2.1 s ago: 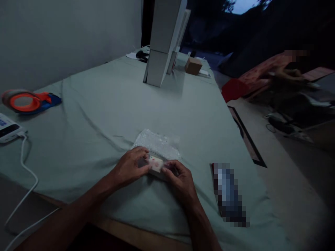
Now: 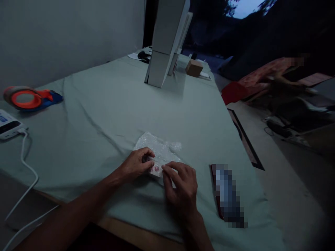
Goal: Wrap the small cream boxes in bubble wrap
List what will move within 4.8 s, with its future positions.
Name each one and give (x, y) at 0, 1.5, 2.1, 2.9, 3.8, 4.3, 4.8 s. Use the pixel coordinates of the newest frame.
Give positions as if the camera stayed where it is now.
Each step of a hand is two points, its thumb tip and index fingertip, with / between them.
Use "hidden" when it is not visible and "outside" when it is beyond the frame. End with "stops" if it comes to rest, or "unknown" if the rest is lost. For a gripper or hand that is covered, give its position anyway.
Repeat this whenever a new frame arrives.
small cream box with red logo: (156, 171) (149, 167) (156, 172) (158, 174) (156, 166) (156, 169) (157, 170)
clear bubble wrap sheet: (159, 158) (157, 153) (167, 166) (164, 162) (161, 154) (157, 155) (160, 159)
left hand: (152, 163)/(154, 158) (149, 159)/(146, 160) (155, 172)/(159, 173) (159, 174)/(163, 171) (156, 167)/(161, 157) (154, 168)/(160, 157) (155, 169)/(161, 162)
right hand: (167, 171)/(162, 167) (158, 173)/(151, 170) (187, 182)/(187, 172) (167, 165)/(175, 154) (160, 177)/(160, 152) (163, 180)/(164, 159) (163, 154)/(163, 153)

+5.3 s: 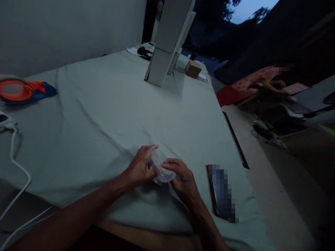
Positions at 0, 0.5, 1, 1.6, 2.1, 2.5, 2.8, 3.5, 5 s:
clear bubble wrap sheet: (161, 167) (160, 174) (160, 170) (162, 169) (161, 168) stops
left hand: (156, 168)/(157, 148) (154, 171)/(159, 165) (160, 173)/(160, 149) (163, 175)/(160, 149) (161, 170)/(161, 148) (161, 168)/(161, 147) (162, 165)/(161, 147) (159, 164)/(159, 146) (158, 164)/(160, 146)
right hand: (168, 170)/(162, 166) (164, 180)/(160, 165) (171, 164)/(168, 165) (161, 174)/(163, 165) (165, 171)/(171, 151) (165, 169)/(169, 153) (165, 167)/(167, 155) (167, 164)/(168, 153) (159, 173)/(158, 166)

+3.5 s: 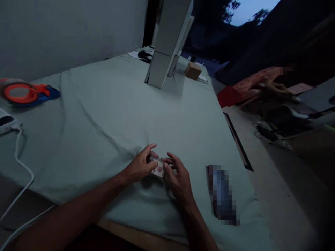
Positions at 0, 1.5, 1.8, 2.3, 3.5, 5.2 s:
small cream box with red logo: (158, 169) (158, 168) (158, 168) (159, 168) (158, 167) (164, 166)
right hand: (165, 163)/(166, 152) (157, 172)/(156, 166) (157, 173)/(157, 168) (163, 173)/(167, 158) (156, 173)/(157, 164) (160, 170)/(163, 162)

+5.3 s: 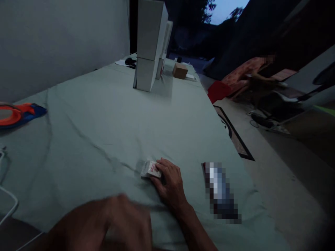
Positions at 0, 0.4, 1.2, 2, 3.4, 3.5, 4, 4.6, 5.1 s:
small cream box with red logo: (153, 170) (153, 170) (146, 177) (148, 180) stops
clear bubble wrap sheet: (150, 169) (154, 168) (152, 169) (153, 177) (153, 166) (154, 166) (155, 163) (155, 160) (151, 175)
left hand: outside (153, 170)/(148, 153) (151, 180)/(148, 149) (146, 156)/(148, 156) (137, 151)/(132, 142) (139, 157)/(133, 144) (131, 149)/(128, 139) (143, 165)/(145, 150) (127, 185)/(128, 174)
right hand: (152, 176)/(155, 166) (162, 172)/(163, 160) (161, 148)/(161, 150) (163, 157)/(162, 165) (172, 155)/(170, 157) (169, 159)/(170, 154) (177, 157)/(182, 148) (160, 183)/(155, 170) (159, 189)/(161, 194)

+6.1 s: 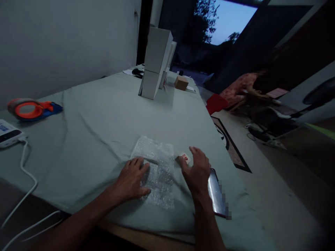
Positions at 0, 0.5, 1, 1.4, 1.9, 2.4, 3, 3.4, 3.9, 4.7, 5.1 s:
small cream box with red logo: (183, 160) (183, 160) (183, 160) (183, 160) (183, 160) (183, 160) (183, 160) (184, 159) (157, 161) (151, 164) (152, 164)
clear bubble wrap sheet: (153, 172) (151, 165) (151, 167) (153, 168) (152, 166) (152, 165) stops
left hand: (147, 190)/(149, 165) (147, 183)/(148, 158) (150, 175)/(153, 160) (148, 184)/(151, 161) (148, 184)/(152, 161) (149, 184)/(151, 161) (156, 196)/(159, 172) (155, 196)/(159, 172) (142, 179)/(146, 165) (126, 190)/(139, 176) (133, 181)/(137, 182)
right hand: (180, 157)/(187, 148) (159, 165)/(156, 157) (160, 163)/(157, 155) (158, 166)/(157, 156) (159, 166)/(158, 155) (158, 166)/(157, 155) (169, 158)/(164, 152) (184, 161)/(187, 153) (157, 166)/(159, 155) (156, 170)/(155, 155) (157, 171)/(158, 154)

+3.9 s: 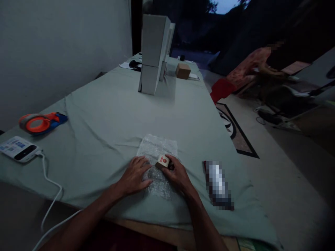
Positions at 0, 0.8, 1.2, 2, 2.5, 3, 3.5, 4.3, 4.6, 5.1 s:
small cream box with red logo: (163, 162) (157, 166) (158, 166) (159, 166) (159, 168) (158, 167) (156, 168) (158, 167) (159, 168) (159, 170)
clear bubble wrap sheet: (157, 165) (157, 165) (157, 165) (159, 155) (158, 157) (158, 155) (156, 156) (159, 156) (160, 157) (165, 160)
left hand: (150, 181)/(153, 168) (136, 192)/(147, 179) (142, 184)/(146, 185) (155, 163)/(155, 164) (154, 163)/(155, 165) (155, 162)/(154, 158) (142, 164)/(142, 153) (154, 160)/(151, 162) (156, 168)/(161, 165) (159, 170)/(162, 169)
right hand: (163, 167)/(165, 156) (162, 171)/(161, 157) (163, 172)/(163, 156) (167, 166)/(168, 169) (171, 164)/(171, 165) (161, 171)/(157, 166) (160, 172)/(155, 165) (160, 172)/(155, 165) (166, 171)/(160, 165) (176, 166)/(180, 157)

